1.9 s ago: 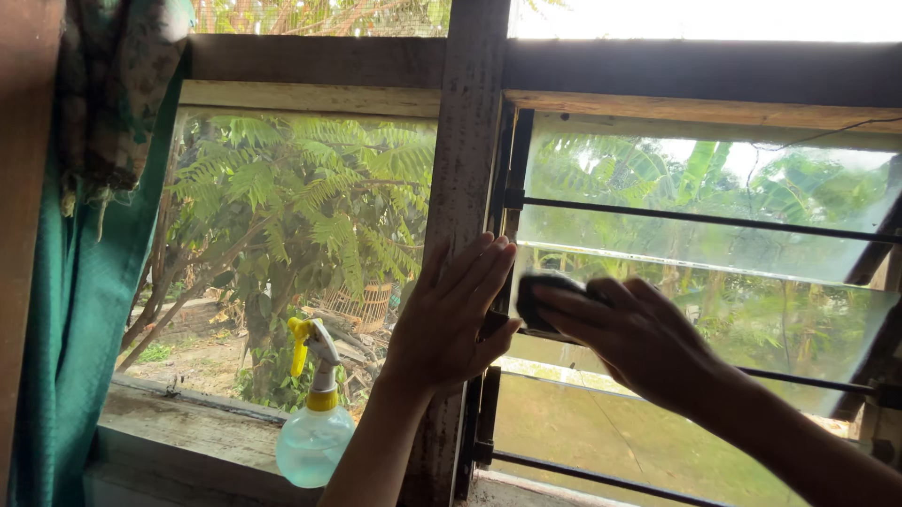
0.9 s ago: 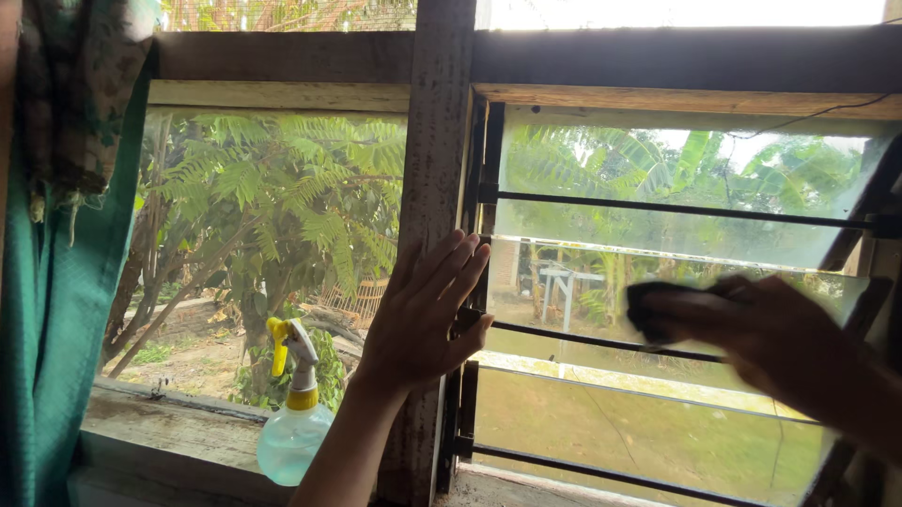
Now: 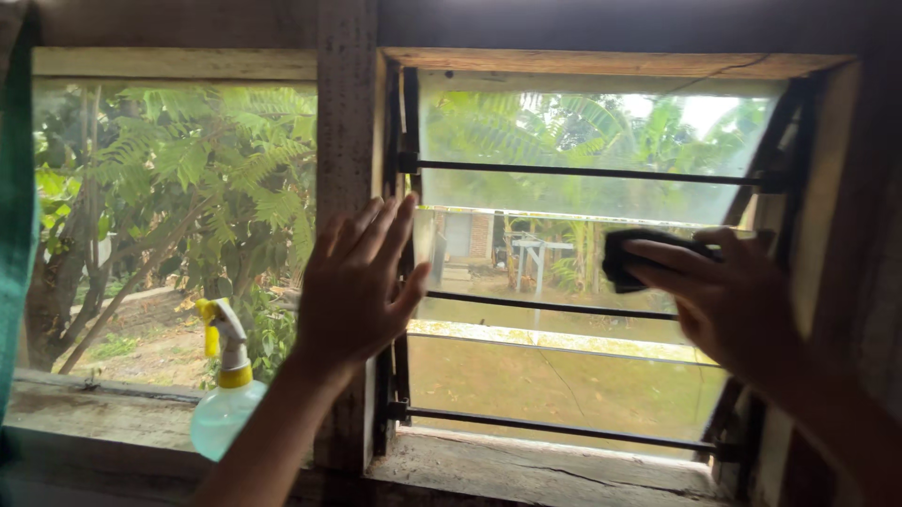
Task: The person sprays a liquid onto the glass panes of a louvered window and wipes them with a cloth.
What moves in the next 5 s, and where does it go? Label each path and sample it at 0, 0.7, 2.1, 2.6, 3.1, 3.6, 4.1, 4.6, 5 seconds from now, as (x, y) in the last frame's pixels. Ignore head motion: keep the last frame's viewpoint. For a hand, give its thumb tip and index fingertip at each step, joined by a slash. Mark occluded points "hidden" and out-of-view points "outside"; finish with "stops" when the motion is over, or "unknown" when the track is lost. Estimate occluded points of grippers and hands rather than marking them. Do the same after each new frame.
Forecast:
dark wiping cloth: (641, 259) (652, 256) (654, 286) (613, 290) (711, 250) (640, 238) (582, 225) (433, 245) (518, 275)
left hand: (427, 261)/(408, 197) (557, 274)/(546, 200) (536, 267)/(543, 201) (528, 271)/(542, 207) (520, 273)/(536, 205) (522, 270)/(536, 203) (499, 268)/(520, 197) (358, 282)/(382, 203) (345, 319)/(372, 241)
right hand: (670, 288)/(631, 265) (670, 312)/(648, 262) (648, 312)/(648, 290) (629, 313)/(610, 297) (713, 272)/(722, 244) (644, 280)/(636, 240) (588, 267)/(565, 227) (446, 281)/(413, 263) (532, 299)/(511, 279)

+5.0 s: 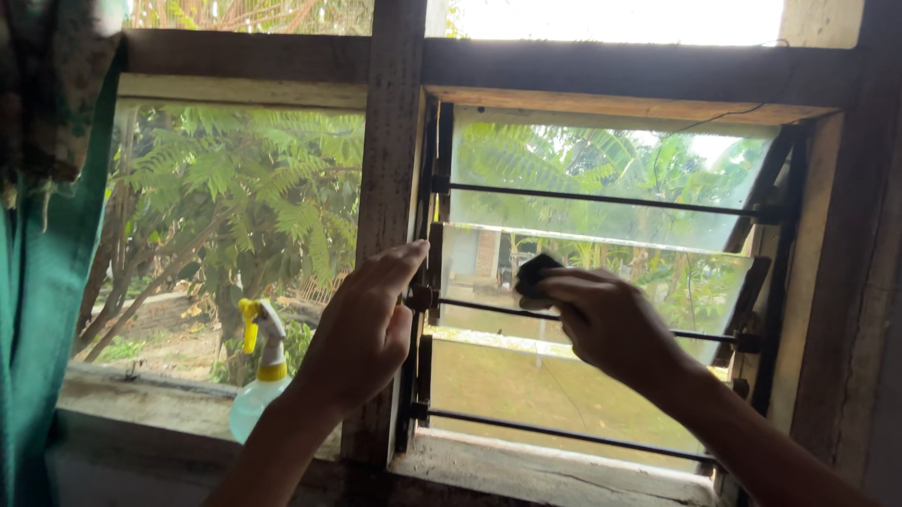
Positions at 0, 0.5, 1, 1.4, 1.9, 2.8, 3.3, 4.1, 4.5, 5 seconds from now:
dark wiping cloth: (538, 280) (444, 335) (441, 327) (450, 320) (458, 321) (654, 351) (630, 362) (442, 341) (564, 351) (455, 342)
left hand: (392, 310)/(418, 244) (395, 337)/(420, 272) (400, 362)/(420, 321) (391, 362)/(407, 325) (368, 374)/(389, 332) (482, 373)/(507, 338) (477, 381)/(503, 346) (382, 370)/(409, 330) (369, 359)/(395, 321) (366, 371)/(397, 332)
right hand: (551, 303)/(533, 284) (463, 339)/(451, 331) (469, 331)/(455, 317) (473, 337)/(439, 307) (480, 353)/(477, 313) (673, 383)/(667, 342) (647, 378)/(635, 348) (448, 369)/(448, 328) (582, 382)/(575, 346) (467, 348)/(468, 334)

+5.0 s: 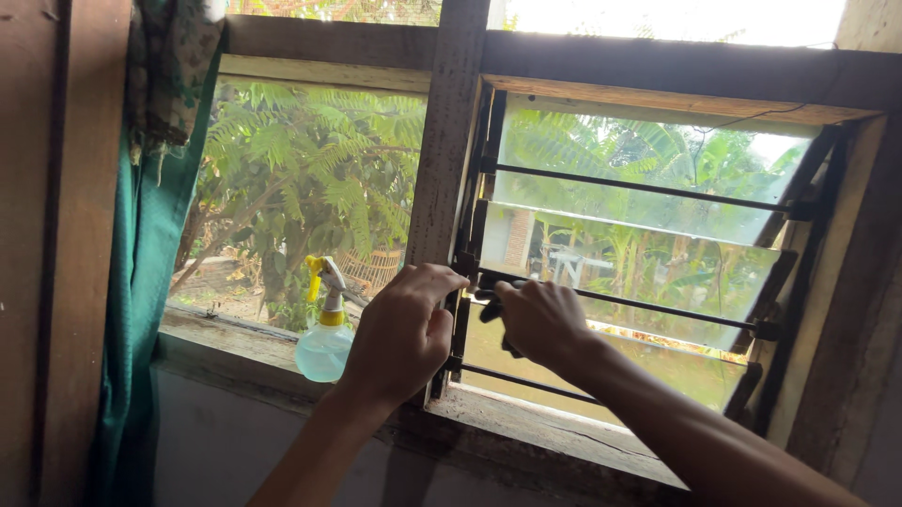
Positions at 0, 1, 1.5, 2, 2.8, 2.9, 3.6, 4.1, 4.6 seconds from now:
dark wiping cloth: (499, 307) (563, 261) (570, 269) (561, 250) (534, 261) (530, 258) (537, 264) (543, 269) (715, 306)
left hand: (434, 311)/(460, 284) (429, 296)/(451, 268) (534, 277)/(528, 245) (529, 236)/(537, 221) (517, 237)/(510, 236) (506, 230)/(503, 234) (473, 203)/(486, 196) (489, 213)/(499, 206) (535, 239)/(546, 229)
right hand: (509, 313)/(511, 301) (574, 245)/(557, 239) (570, 253)/(548, 253) (580, 251)/(567, 233) (537, 265)/(542, 254) (530, 264)/(537, 256) (543, 270)/(554, 258) (552, 274)/(564, 257) (730, 306)/(734, 291)

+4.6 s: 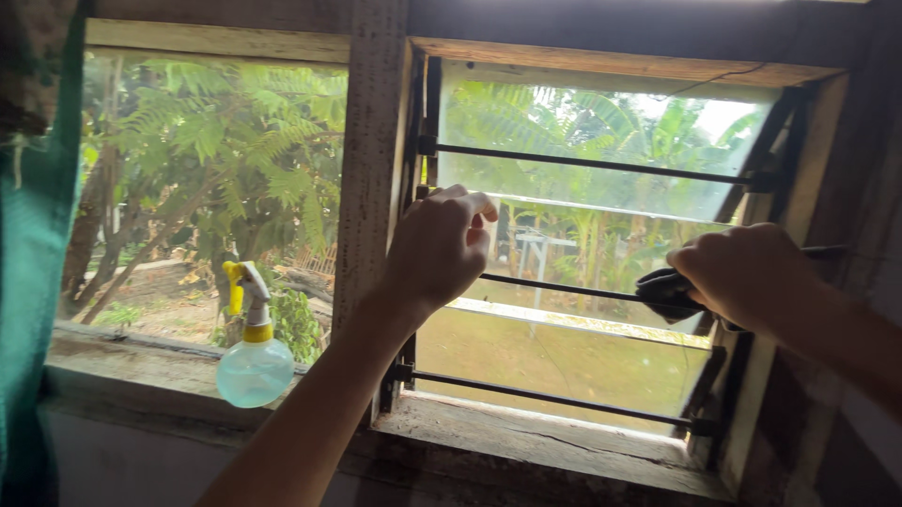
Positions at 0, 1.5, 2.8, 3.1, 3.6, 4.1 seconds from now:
dark wiping cloth: (676, 293) (664, 282) (535, 378) (547, 382) (530, 382) (456, 358)
left hand: (476, 230)/(489, 217) (554, 274)/(568, 266) (508, 393)/(485, 335) (506, 361)/(503, 366) (489, 364)/(476, 370) (430, 300)/(426, 301)
right hand: (692, 293)/(697, 276) (667, 282)/(666, 260) (531, 377)/(542, 367) (533, 390)/(547, 376) (519, 374)/(527, 376) (460, 342)/(468, 346)

